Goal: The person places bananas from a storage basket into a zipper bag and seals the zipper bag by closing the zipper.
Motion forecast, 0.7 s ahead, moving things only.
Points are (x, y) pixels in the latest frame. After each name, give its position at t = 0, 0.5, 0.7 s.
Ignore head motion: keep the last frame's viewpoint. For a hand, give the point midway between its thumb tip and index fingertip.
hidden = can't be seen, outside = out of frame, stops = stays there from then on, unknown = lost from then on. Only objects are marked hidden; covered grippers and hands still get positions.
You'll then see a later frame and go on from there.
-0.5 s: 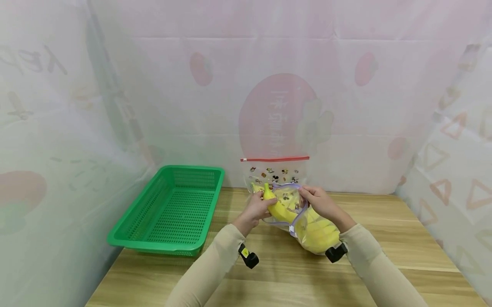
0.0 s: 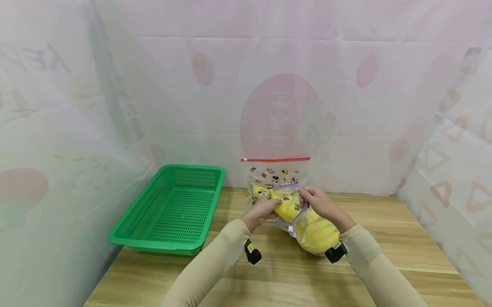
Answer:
yellow banana: (285, 210) (294, 216) (294, 217)

